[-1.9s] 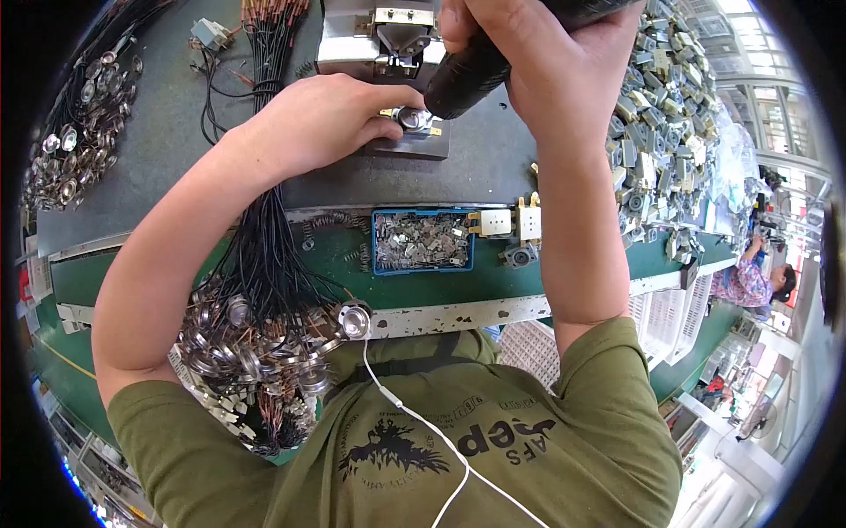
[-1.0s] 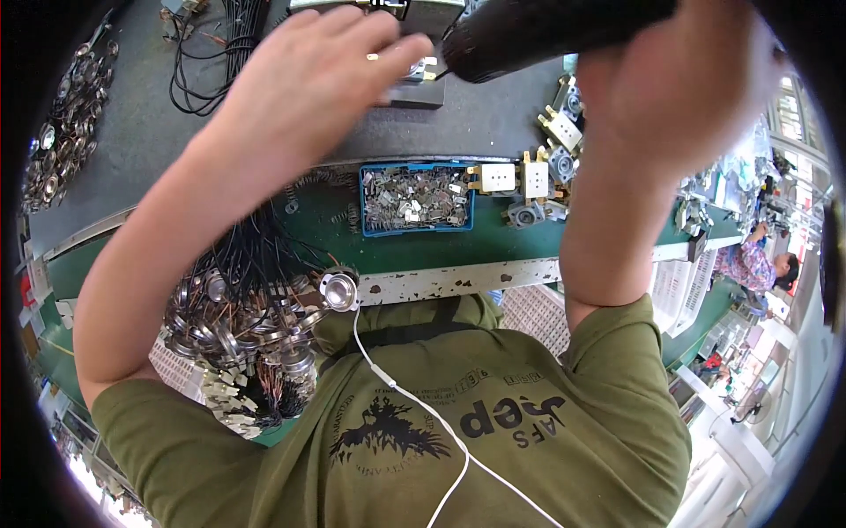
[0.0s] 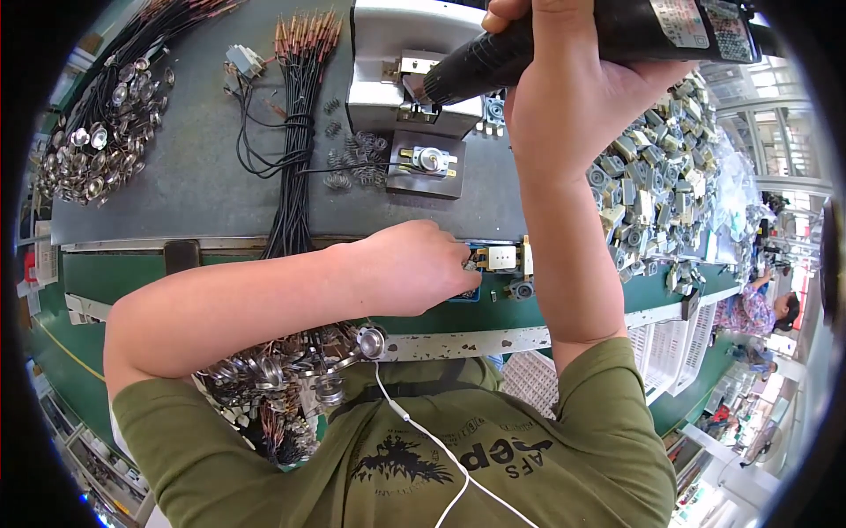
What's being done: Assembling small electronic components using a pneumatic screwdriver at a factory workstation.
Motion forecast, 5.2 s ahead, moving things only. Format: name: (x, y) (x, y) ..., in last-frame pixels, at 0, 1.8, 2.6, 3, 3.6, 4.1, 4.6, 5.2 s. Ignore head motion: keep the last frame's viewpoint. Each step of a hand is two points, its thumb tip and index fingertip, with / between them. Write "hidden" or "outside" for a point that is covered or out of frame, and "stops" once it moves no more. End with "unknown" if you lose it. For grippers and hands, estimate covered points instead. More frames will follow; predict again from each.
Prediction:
black powered screwdriver: (582, 33) (476, 123) (520, 91) (503, 83) (430, 121) (425, 131) (525, 80) (489, 93)
gray thermostat housing with metal disc and wire: (427, 161) (427, 161) (427, 161) (427, 161) (427, 161) (427, 161) (440, 165) (250, 64)
left hand: (436, 288)/(446, 279) (396, 174)/(393, 164) (386, 174)/(389, 165) (391, 176)/(390, 164) (404, 175)/(377, 161) (408, 174)/(384, 158) (415, 183)/(429, 156) (216, 52)/(208, 20)
right hand: outside (496, 19)/outside (518, 46)/(631, 12) (447, 33)/outside (366, 24)/outside (356, 57)/outside outside (558, 95)/(569, 75)

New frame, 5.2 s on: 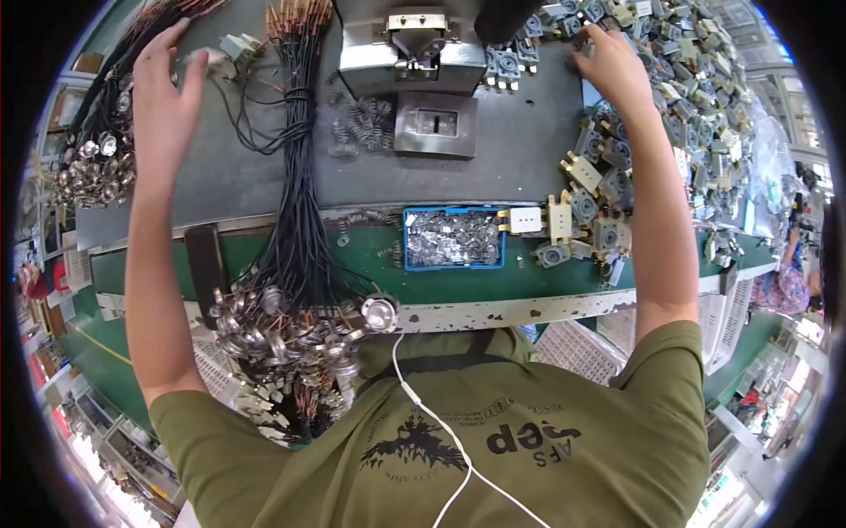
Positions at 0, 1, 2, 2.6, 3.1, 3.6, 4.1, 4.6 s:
gray thermostat housing with brass tabs: hidden (551, 143) (465, 118) (442, 123) (431, 118) stops
left hand: (205, 45)/(192, 18) (327, 120)/(327, 99) (301, 120)/(306, 99) (290, 134)/(302, 103) (254, 224)/(278, 209) (249, 221)/(269, 211) (221, 212)/(239, 207) (214, 207)/(232, 198)
right hand: (577, 50)/(587, 29) (553, 162)/(541, 99) (460, 142)/(451, 101) (461, 144)/(439, 110) (435, 136)/(425, 106) (364, 270)/(322, 265) (362, 244)/(328, 236) (305, 226)/(301, 221)

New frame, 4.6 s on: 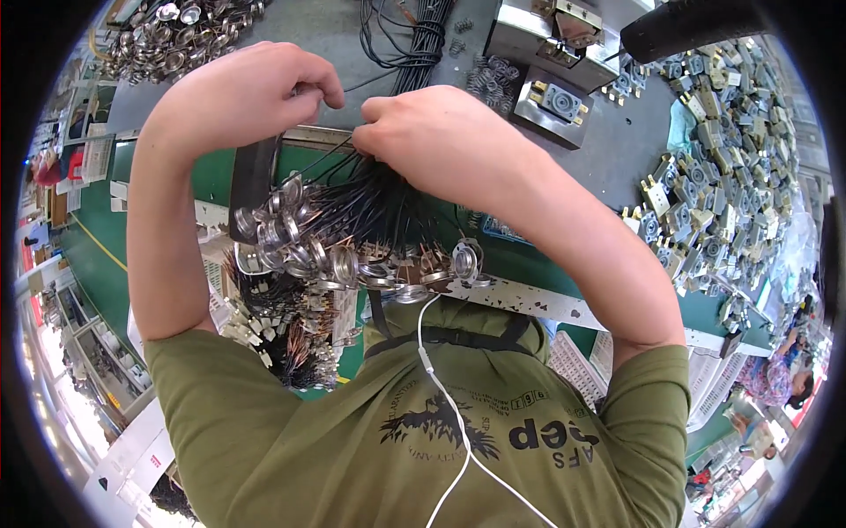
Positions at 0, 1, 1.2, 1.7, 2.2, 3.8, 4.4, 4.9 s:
round metal disc with black wire: hidden (262, 221) (260, 221) (215, 191) (249, 189) (286, 83) (408, 156) hidden
left hand: (306, 100)/(325, 101) (420, 74)/(419, 46) (320, 154)/(309, 135) (312, 136)/(322, 123) (294, 104)/(298, 78) (309, 134)/(347, 60) (403, 190)/(415, 121) (455, 170)/(437, 156)
right hand: (395, 155)/(391, 149) (381, 167)/(378, 148) (376, 166)/(373, 148) (375, 179)/(366, 170) (378, 158)/(357, 146) (480, 234)/(449, 207) (441, 244)/(387, 181) (558, 157)/(526, 136)

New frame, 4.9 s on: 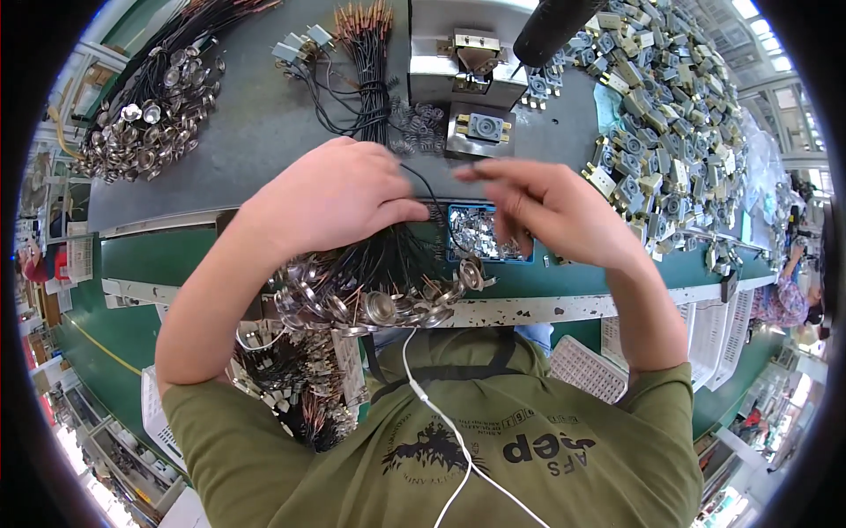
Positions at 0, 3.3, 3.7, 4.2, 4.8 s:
round metal disc with black wire: hidden (494, 242) (494, 242) (512, 218) (531, 193)
small coil spring: hidden hidden (430, 92) (387, 75) hidden
right hand: (490, 177)/(461, 167) (544, 212)/(542, 183) (487, 148)/(488, 124) (470, 232)/(474, 215) (503, 198)/(507, 178)

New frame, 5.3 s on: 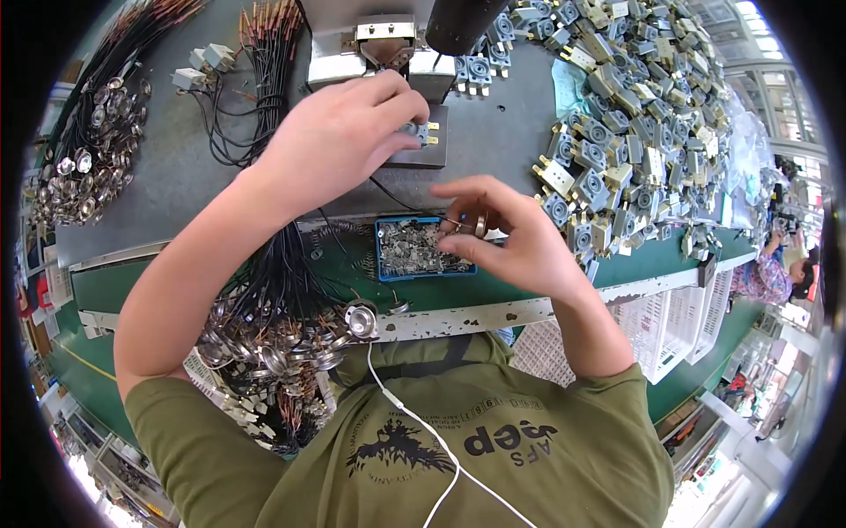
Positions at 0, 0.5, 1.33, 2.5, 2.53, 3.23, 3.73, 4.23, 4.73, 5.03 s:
black powered screwdriver: (463, 18) (463, 18) (463, 18) (463, 18) (463, 18) (463, 18) (464, 11) (591, 15) outside outside
round metal disc with black wire: (481, 224) (467, 186) (444, 167) (416, 189) (412, 194) (419, 109) (406, 125) stops
left hand: (414, 147)/(410, 124) (382, 206)/(383, 191) (372, 191)/(367, 179) (386, 198)/(370, 181) (387, 200)/(371, 183) (397, 136)/(404, 103) (390, 144)/(393, 115) (393, 142)/(402, 113) stops
right hand: (449, 244)/(436, 194) (458, 204)/(444, 160) (450, 167)/(434, 138) (425, 192)/(413, 151) (421, 196)/(407, 159) (448, 164)/(443, 107) outside outside unknown

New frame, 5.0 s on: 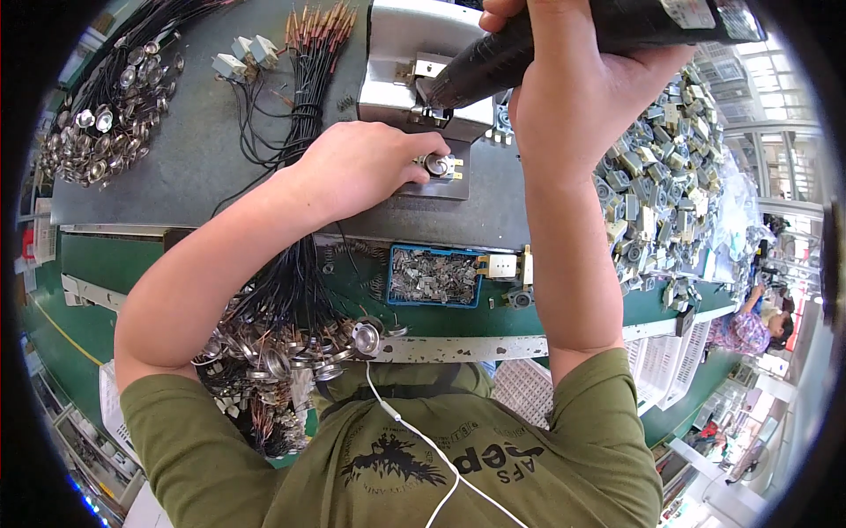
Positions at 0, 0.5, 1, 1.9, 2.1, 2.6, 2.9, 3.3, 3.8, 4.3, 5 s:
black powered screwdriver: (575, 24) (579, 20) (489, 44) (579, 89) (576, 82) (513, 113) (474, 134) (527, 138) (593, 90) (569, 28) (454, 93)
right hand: outside outside outside (565, 45)/(593, 33) (519, 28)/(576, 19) (511, 42)/(609, 10) (471, 49)/(581, 6) (592, 89)/(646, 63) (639, 51)/(683, 20) outside outside

